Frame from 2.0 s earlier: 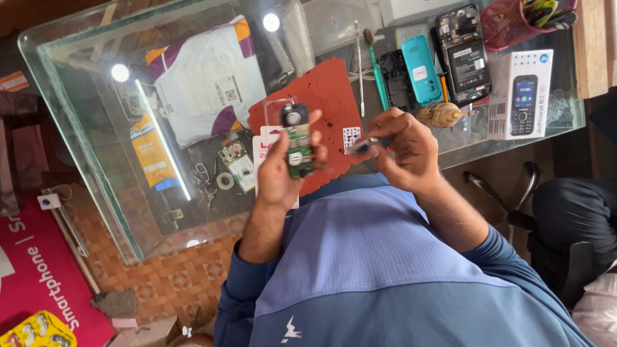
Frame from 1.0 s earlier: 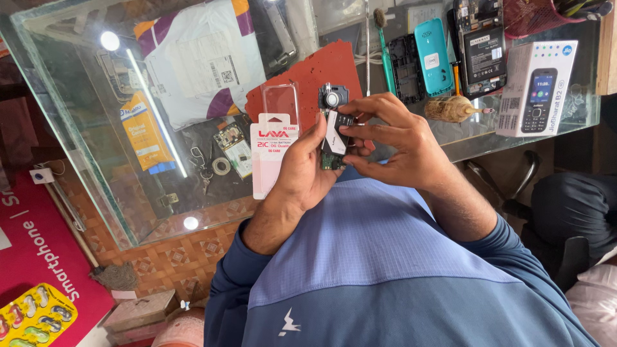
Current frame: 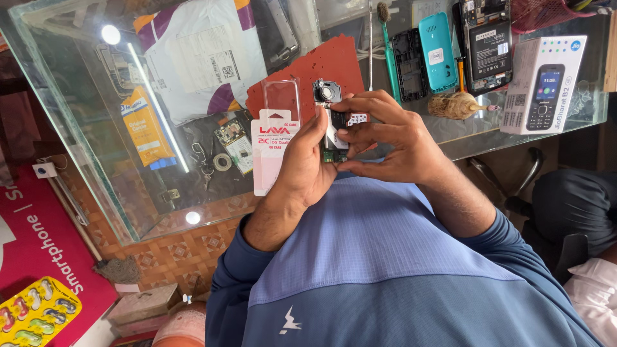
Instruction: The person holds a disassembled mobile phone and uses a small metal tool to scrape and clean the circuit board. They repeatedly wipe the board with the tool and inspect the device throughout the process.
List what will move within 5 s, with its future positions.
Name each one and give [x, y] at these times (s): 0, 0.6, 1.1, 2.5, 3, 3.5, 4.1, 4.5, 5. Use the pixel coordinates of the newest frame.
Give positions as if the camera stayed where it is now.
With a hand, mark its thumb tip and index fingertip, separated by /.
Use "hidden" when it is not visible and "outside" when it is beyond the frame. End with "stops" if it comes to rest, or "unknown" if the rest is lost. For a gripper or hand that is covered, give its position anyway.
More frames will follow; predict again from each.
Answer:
green phone circuit board with screen: [330, 122] [339, 111] [328, 109] [334, 92] [339, 93] [340, 92] [345, 91] stops
black and white phone battery: [336, 130] [348, 119] hidden hidden hidden hidden hidden hidden hidden
left hand: [318, 104]/[352, 104] [343, 144]/[358, 106] [336, 132]/[328, 89] [343, 109]/[339, 96] [347, 108]/[343, 94] [349, 106]/[346, 94] [349, 106]/[350, 96] stops
right hand: [341, 167]/[339, 136] [355, 162]/[360, 127] [350, 152]/[349, 127] [591, 89]/[593, 89] unknown

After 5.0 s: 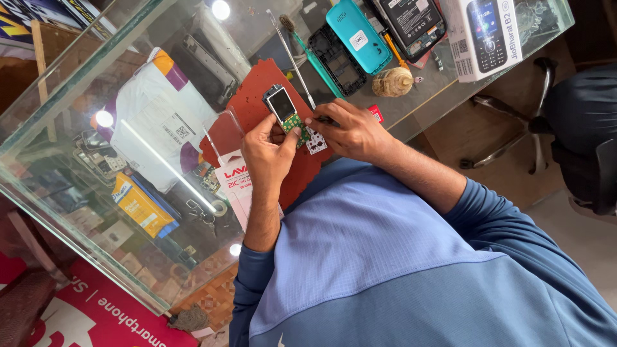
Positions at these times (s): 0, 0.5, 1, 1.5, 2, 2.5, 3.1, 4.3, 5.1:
green phone circuit board with screen: [286, 114] [287, 114] [287, 115] [287, 116] [287, 118] [287, 115] [287, 116] [288, 116] [282, 134]
left hand: [297, 128]/[294, 119] [297, 128]/[293, 119] [297, 128]/[292, 119] [297, 129]/[293, 119] [298, 130]/[294, 117] [297, 128]/[295, 120] [298, 129]/[295, 119] [298, 129]/[296, 119] [277, 151]/[291, 124]
right hand: [324, 132]/[308, 120] [323, 131]/[307, 120] [320, 132]/[305, 121] [318, 132]/[305, 122] [317, 132]/[307, 123] [315, 134]/[307, 124] [318, 136]/[306, 121] [317, 136]/[306, 123] [305, 164]/[303, 130]

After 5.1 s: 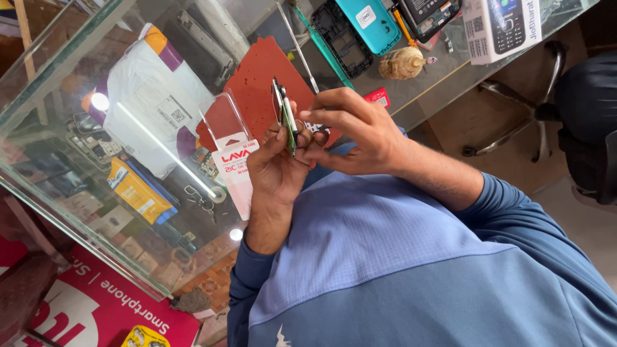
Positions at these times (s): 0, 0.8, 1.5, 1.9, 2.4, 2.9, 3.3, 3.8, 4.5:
green phone circuit board with screen: [284, 118] [299, 125] [302, 126] [300, 126] [301, 123] [301, 126] [297, 126] [283, 113] [288, 104]
small metal tweezers: hidden hidden [334, 122] [334, 124] hidden hidden hidden [330, 105] [328, 110]
left hand: [279, 135]/[295, 107] [294, 141]/[307, 126] [297, 139]/[306, 126] [298, 140]/[307, 130] [293, 136]/[304, 124] [298, 137]/[306, 129] [298, 137]/[305, 128] [298, 122]/[279, 107] [299, 120]/[283, 111]
right hand: [308, 150]/[308, 113] [314, 146]/[311, 123] [318, 153]/[316, 125] [316, 155]/[312, 127] [312, 152]/[313, 120] [313, 156]/[314, 123] [315, 156]/[308, 118] [329, 121]/[312, 105] [330, 120]/[313, 110]

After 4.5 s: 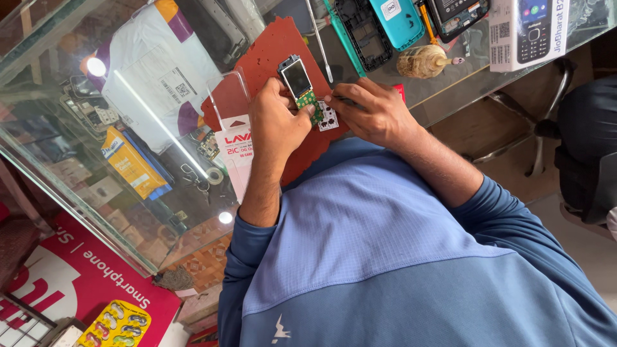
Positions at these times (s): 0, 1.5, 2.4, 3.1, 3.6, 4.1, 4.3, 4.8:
small metal tweezers: [342, 99] [331, 99] [330, 100] [323, 104] stops

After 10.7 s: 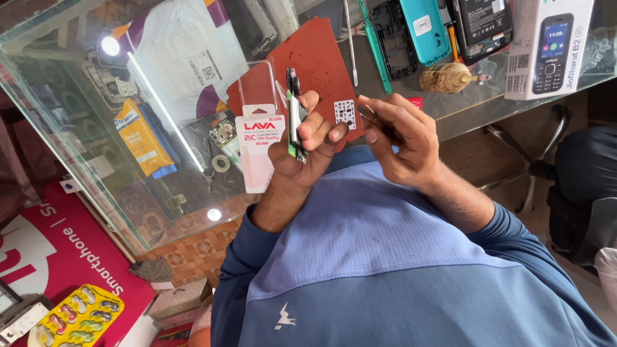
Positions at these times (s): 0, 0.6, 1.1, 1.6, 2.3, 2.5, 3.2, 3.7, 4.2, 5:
green phone circuit board with screen: [292, 114] [333, 116] [329, 114] [305, 89] [312, 86] [313, 86] [314, 87] stops
small metal tweezers: [374, 119] [364, 123] [358, 125] [349, 93] [347, 98] stops
left hand: [286, 141]/[300, 105] [320, 125]/[341, 119] [321, 123]/[339, 114] [315, 102]/[302, 87] [319, 101]/[306, 87] [320, 102]/[307, 87] stops
right hand: [368, 127]/[364, 98] [337, 139]/[339, 107] [335, 136]/[338, 108] [365, 105]/[347, 81] [353, 111]/[341, 97] [354, 112]/[340, 97] stops

